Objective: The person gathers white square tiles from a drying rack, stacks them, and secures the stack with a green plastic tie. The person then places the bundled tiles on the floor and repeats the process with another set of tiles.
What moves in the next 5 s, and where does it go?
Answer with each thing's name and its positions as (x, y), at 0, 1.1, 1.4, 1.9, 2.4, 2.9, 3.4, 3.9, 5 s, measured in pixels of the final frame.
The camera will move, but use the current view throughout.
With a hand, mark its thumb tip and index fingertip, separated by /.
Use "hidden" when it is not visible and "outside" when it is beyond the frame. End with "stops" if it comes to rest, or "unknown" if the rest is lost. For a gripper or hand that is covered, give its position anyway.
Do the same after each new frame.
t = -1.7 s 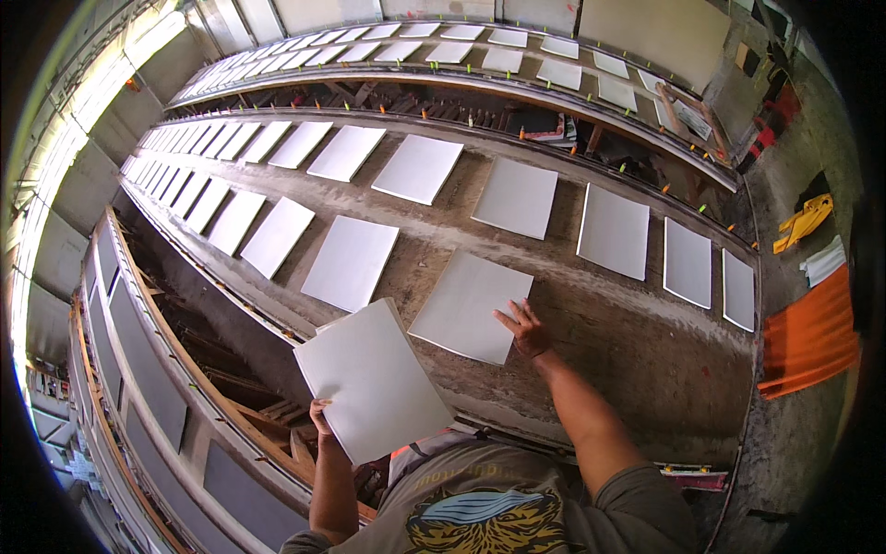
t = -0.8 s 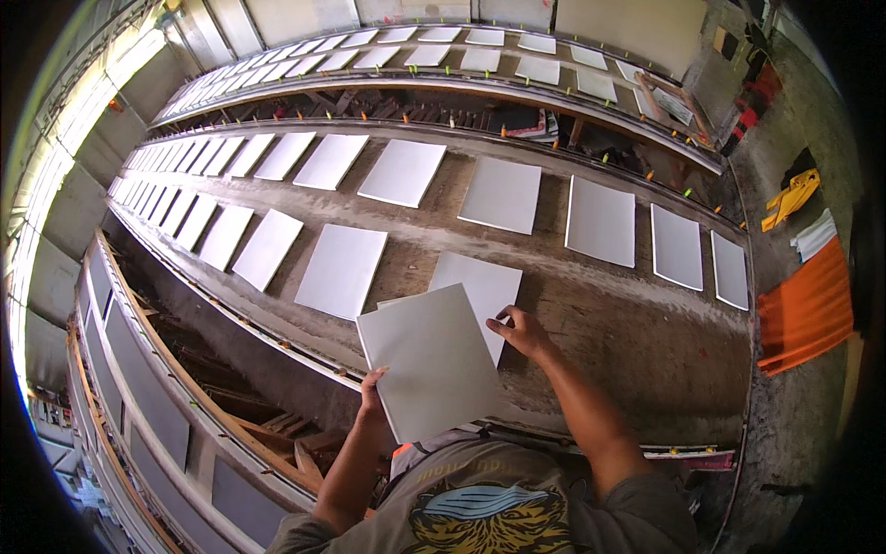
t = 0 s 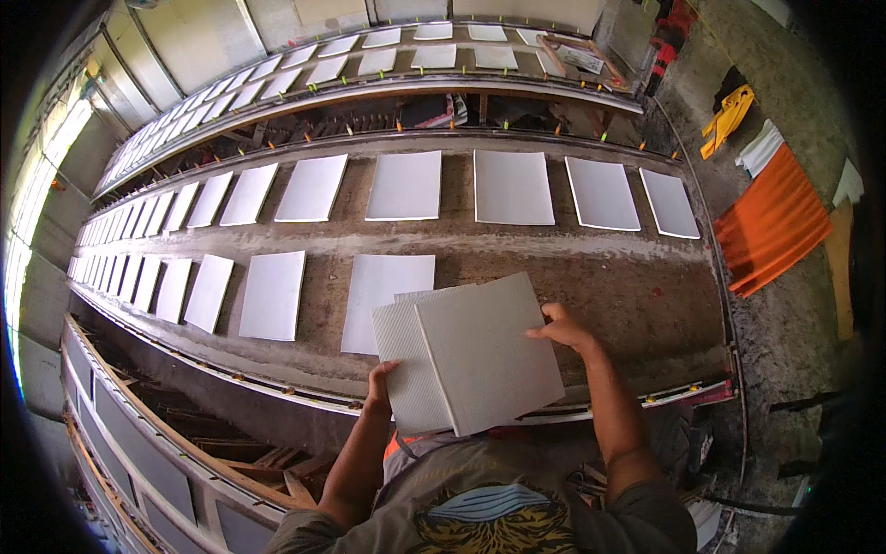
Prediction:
stack of white tiles: (415, 367) (444, 378) (475, 377) (516, 356) (557, 349) (556, 356) (546, 376) (558, 367) (619, 353)
white square tile: (489, 352) (514, 306) (517, 305) stops
white square tile: hidden hidden hidden hidden hidden (700, 233) (631, 306) (629, 311) (661, 301)
left hand: (392, 365)/(405, 361) (398, 404)/(411, 388) (430, 404)/(442, 383) (473, 370)/(483, 359) (507, 347)/(513, 345) (519, 361)/(524, 351) (517, 395)/(513, 379) (527, 384)/(524, 370) (594, 337)/(591, 339)
right hand: (526, 331)/(531, 311) (556, 317)/(540, 307) (555, 313)/(538, 307) (565, 322)/(558, 327) (603, 327)/(600, 322) (687, 262)/(686, 260) (638, 314)/(634, 301) (638, 312)/(628, 305) (713, 295)/(707, 288)

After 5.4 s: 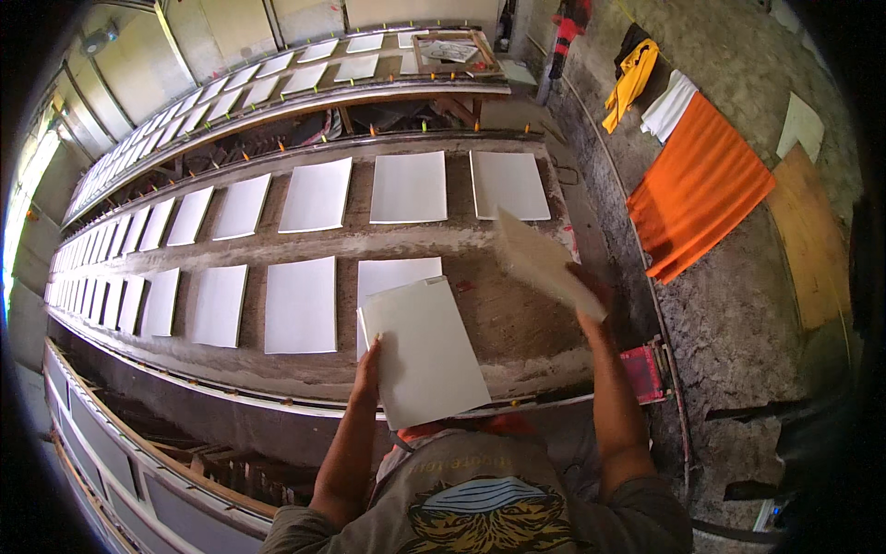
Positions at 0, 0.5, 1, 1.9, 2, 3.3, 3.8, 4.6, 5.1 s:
stack of white tiles: (424, 352) (440, 363) (485, 349) (496, 341) (494, 345) (480, 343) (482, 324) (483, 340) (411, 347)
white square tile: (545, 263) (553, 257) hidden hidden hidden hidden hidden (601, 205) (524, 308)
left hand: (377, 340)/(392, 341) (395, 361)/(404, 354) (432, 348)/(427, 338) (455, 344)/(444, 331) (456, 348)/(447, 335) (435, 351)/(446, 344) (437, 343)/(447, 337) (437, 359)/(438, 344) (379, 386)/(384, 372)
right hand: (573, 284)/(573, 271) (582, 293)/(583, 279) (527, 331)/(524, 323) (540, 314)/(537, 309) (540, 309)/(529, 308) (511, 325)/(506, 317) (524, 296)/(518, 286) (604, 256)/(609, 249) (559, 312)/(554, 293)

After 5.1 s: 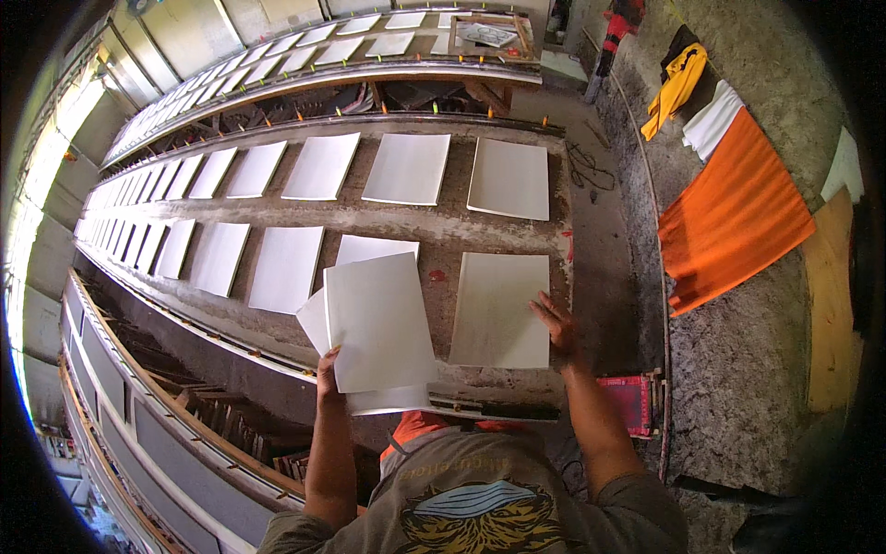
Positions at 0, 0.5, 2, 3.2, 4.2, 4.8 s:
stack of white tiles: (378, 325) (406, 333) (504, 367) outside outside outside
white square tile: (501, 310) (503, 314) (500, 289) stops
left hand: (338, 356)/(349, 344) (360, 365)/(370, 353) (460, 401)/(462, 387) outside outside outside
right hand: (536, 323)/(535, 301) (547, 324)/(531, 309) (537, 350)/(527, 334) (483, 546)/(463, 542) outside outside

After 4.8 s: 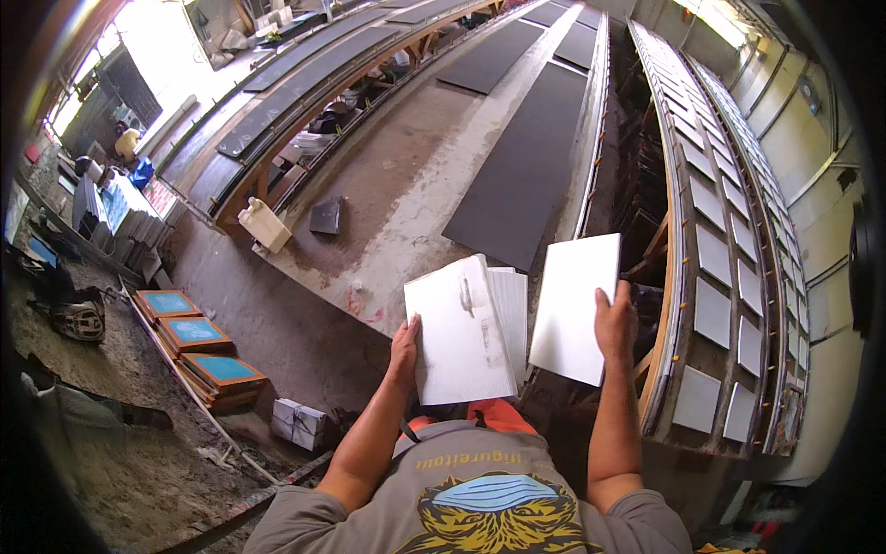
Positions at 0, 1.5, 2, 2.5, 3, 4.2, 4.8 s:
stack of white tiles: (460, 331) (482, 338) (463, 339) (458, 335) (471, 331) (465, 328) (458, 336)
green plastic tie: hidden hidden hidden hidden hidden (553, 383) (522, 336)
left hand: (416, 316)/(431, 317) (424, 336)/(414, 324) (409, 333)/(418, 335) (409, 326)/(415, 334) (413, 315)/(421, 324) (416, 354)/(428, 354) (378, 322)/(376, 330)
right hand: (602, 293)/(612, 292) (522, 334)/(522, 330) (520, 344)/(523, 341) (496, 332)/(488, 339) (471, 400)/(477, 395) (522, 366)/(523, 366) (554, 326)/(555, 331)

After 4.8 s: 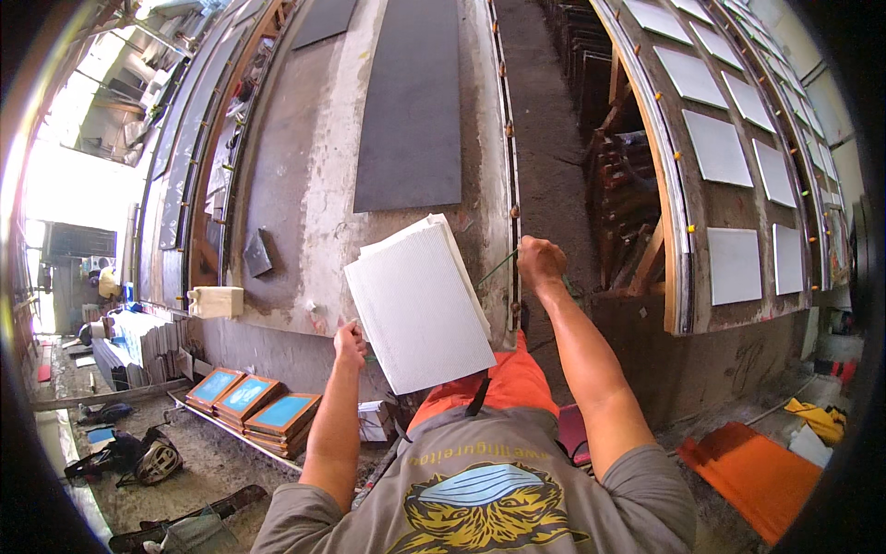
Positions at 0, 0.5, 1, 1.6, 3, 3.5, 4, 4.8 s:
stack of white tiles: (419, 306) (419, 306) (444, 298) (419, 303) stops
green plastic tie: (496, 269) (487, 256) (537, 300) (372, 314) (389, 281) (380, 304) (379, 295) (406, 288)
left hand: (353, 322)/(353, 332) (344, 305)/(358, 326) (374, 291)/(405, 288) (355, 301)/(354, 312) (400, 291)/(402, 292) (434, 297)/(433, 277) (417, 282)/(427, 292) (408, 283)/(427, 286)
right hand: (524, 244)/(529, 249) (508, 235)/(516, 237) (464, 264)/(465, 273) (452, 279)/(455, 255) (520, 231)/(502, 213) (386, 308)/(374, 295) (394, 295)/(396, 269) (420, 299)/(421, 276)

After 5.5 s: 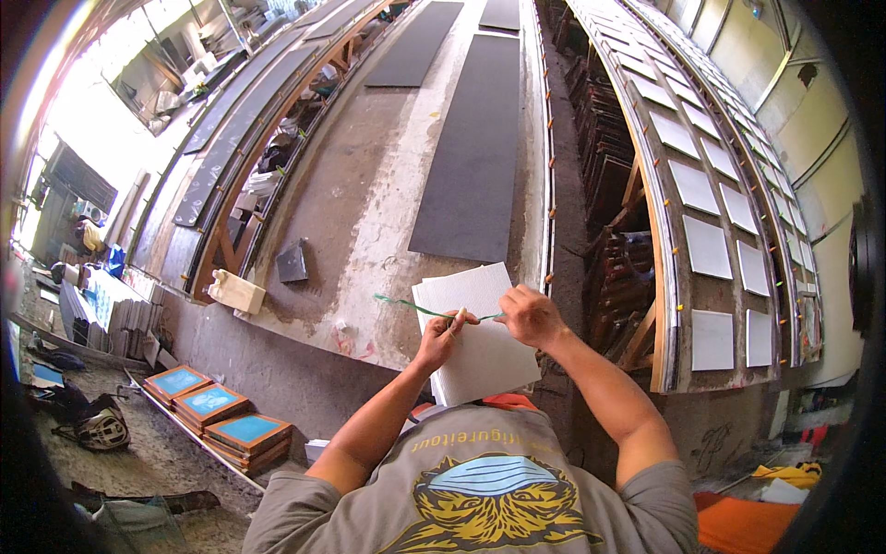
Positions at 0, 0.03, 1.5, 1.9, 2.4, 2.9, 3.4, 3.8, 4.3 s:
green plastic tie: (473, 319) (476, 318) (481, 328) (477, 314) (466, 328) (461, 329) (459, 330) (468, 328) (471, 325)
left hand: (463, 315)/(474, 326) (463, 314)/(475, 325) (467, 322)/(475, 334) (454, 311)/(465, 327) (445, 337)/(445, 343) (445, 333)/(445, 340) (441, 327)/(444, 339) (458, 283)/(455, 286) (473, 269)/(472, 270)
right hand: (500, 319)/(510, 311) (504, 322)/(515, 313) (507, 332)/(504, 326) (524, 291)/(510, 310) (520, 289)/(517, 312) (491, 328)/(498, 329) (494, 334)/(487, 327) (485, 344)/(482, 332) (478, 347)/(480, 338)

